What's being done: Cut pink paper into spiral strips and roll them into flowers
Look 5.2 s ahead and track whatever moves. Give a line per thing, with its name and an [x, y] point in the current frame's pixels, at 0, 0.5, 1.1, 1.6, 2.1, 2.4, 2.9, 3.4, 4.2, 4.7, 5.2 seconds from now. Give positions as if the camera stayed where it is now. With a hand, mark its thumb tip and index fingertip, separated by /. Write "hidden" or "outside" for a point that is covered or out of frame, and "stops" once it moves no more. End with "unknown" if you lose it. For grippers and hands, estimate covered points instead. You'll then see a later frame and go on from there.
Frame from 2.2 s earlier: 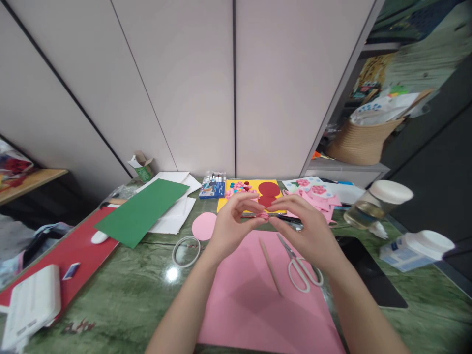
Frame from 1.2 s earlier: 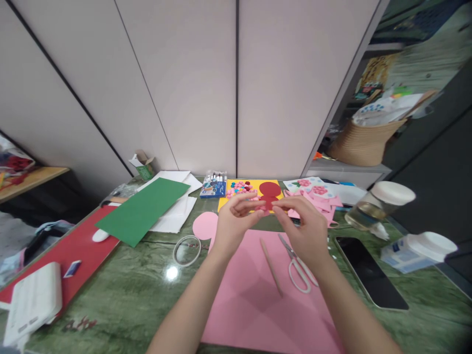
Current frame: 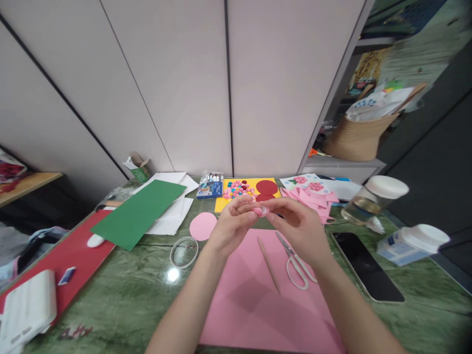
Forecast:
pink rolled paper flower: [260, 211] [258, 211] [259, 211] [260, 210] [261, 211] [261, 211] [260, 211] [261, 211] [266, 221] stops
left hand: [257, 214]/[252, 199] [257, 212]/[252, 204] [258, 212]/[254, 203] [258, 211]/[253, 202] [259, 213]/[253, 203] [260, 214]/[255, 203] [259, 212]/[254, 202] [258, 211]/[253, 202] [263, 221]/[260, 206] [264, 224]/[261, 208] [264, 221]/[257, 204]
right hand: [267, 215]/[263, 208] [268, 213]/[263, 209] [270, 214]/[265, 213] [271, 214]/[264, 211] [272, 212]/[266, 213] [272, 212]/[267, 213] [274, 216]/[268, 214] [275, 215]/[267, 217] [276, 217]/[275, 221] [298, 204]/[299, 210] [307, 212]/[310, 209]

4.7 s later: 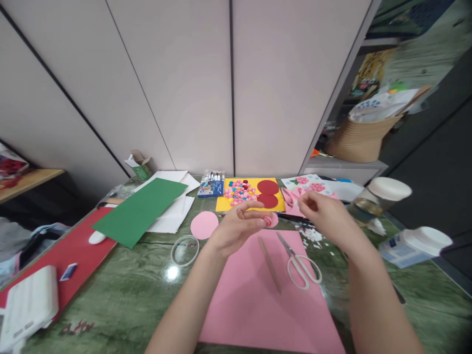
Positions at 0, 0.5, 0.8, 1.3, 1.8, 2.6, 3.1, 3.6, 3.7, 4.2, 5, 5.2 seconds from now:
pink rolled paper flower: [270, 220] [268, 217] [269, 213] [276, 221] [279, 223] [276, 224] [280, 227] [278, 225] [280, 225] [279, 219] stops
left hand: [266, 223]/[263, 207] [266, 221]/[260, 204] [272, 219]/[262, 205] [279, 224]/[265, 207] [281, 226]/[266, 207] [277, 227]/[273, 207] [282, 234]/[274, 213] [275, 229]/[283, 220] [278, 231]/[279, 215] [275, 224]/[268, 205] [272, 224]/[265, 210] [274, 226]/[268, 211]
right hand: [300, 204]/[301, 210] [308, 213]/[311, 209] [298, 204]/[297, 202] [287, 223]/[285, 218] [288, 223]/[287, 223] [283, 226]/[281, 223] [286, 227]/[283, 224] [287, 225]/[284, 223] [289, 224]/[287, 222] [289, 222]/[287, 225] [287, 226]/[294, 233] [287, 228]/[293, 233]

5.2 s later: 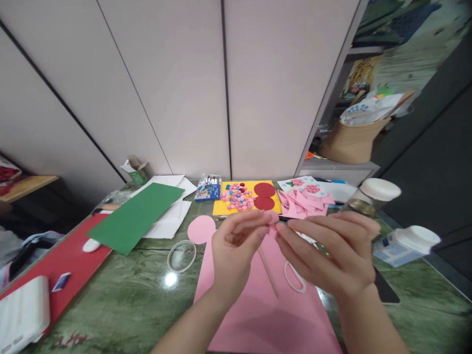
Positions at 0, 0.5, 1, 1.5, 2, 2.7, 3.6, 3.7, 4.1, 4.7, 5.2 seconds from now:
pink rolled paper flower: [272, 223] [271, 223] [270, 224] [270, 224] [271, 225] [273, 226] [278, 235] [279, 237] [279, 237] [279, 233] [281, 238]
left hand: [267, 229]/[260, 215] [266, 230]/[259, 216] [266, 229]/[261, 218] [266, 229]/[263, 217] [267, 231]/[263, 217] [264, 239]/[273, 220] [270, 245]/[279, 231] [270, 245]/[280, 235] [273, 243]/[282, 236] [267, 235]/[280, 226] [272, 241]/[275, 222]
right hand: [280, 231]/[285, 236] [278, 234]/[282, 235] [277, 230]/[283, 235] [277, 228]/[282, 236] [274, 229]/[282, 234] [277, 228]/[283, 228] [286, 235]/[288, 233] [287, 235]/[288, 235] [290, 235]/[291, 239] [282, 232]/[288, 232] [289, 236]/[292, 235]

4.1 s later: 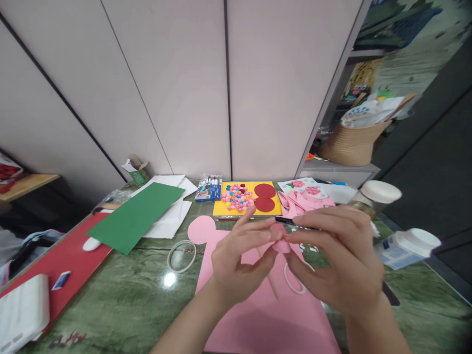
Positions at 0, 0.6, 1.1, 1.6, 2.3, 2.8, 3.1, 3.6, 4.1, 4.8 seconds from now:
left hand: [273, 244]/[283, 237] [267, 236]/[280, 227] [273, 242]/[275, 223] [266, 234]/[281, 227] [269, 242]/[273, 217] [267, 238]/[280, 227] [266, 239]/[277, 225] [269, 248]/[280, 228] [273, 252]/[284, 228] [266, 249]/[280, 225]

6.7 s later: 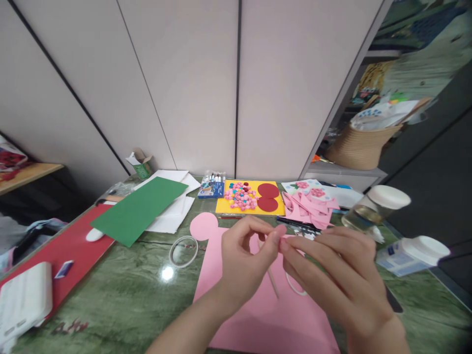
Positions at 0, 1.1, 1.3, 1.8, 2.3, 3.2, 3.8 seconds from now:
left hand: [280, 230]/[276, 239] [279, 233]/[277, 239] [277, 232]/[276, 238] [277, 230]/[277, 235] [279, 228]/[275, 234] [278, 228]/[275, 235] [277, 230]/[275, 223]
right hand: [292, 254]/[285, 257] [290, 255]/[285, 253] [290, 255]/[284, 252] [290, 250]/[288, 252] [292, 246]/[293, 253] [296, 246]/[294, 257] [297, 245]/[296, 257]

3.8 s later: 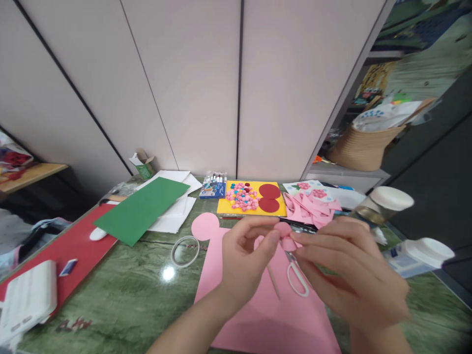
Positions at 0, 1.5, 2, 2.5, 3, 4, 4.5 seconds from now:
pink rolled paper flower: [286, 239] [285, 234] [286, 232] [281, 228] [281, 222] [258, 211] [257, 205]
thin wooden stick: [271, 275] [271, 275] [271, 275] [271, 275] [271, 275] [271, 275] [261, 241]
left hand: [280, 230]/[277, 224] [281, 233]/[287, 235] [289, 239]/[287, 236] [286, 231]/[283, 232] [282, 225]/[284, 223] [257, 210]/[257, 212] [257, 207]/[259, 202]
right hand: [300, 245]/[299, 257] [295, 239]/[294, 240] [287, 238]/[286, 233] [284, 227]/[285, 233] [284, 221]/[285, 227] [285, 237]/[288, 235] [256, 246]/[256, 241]

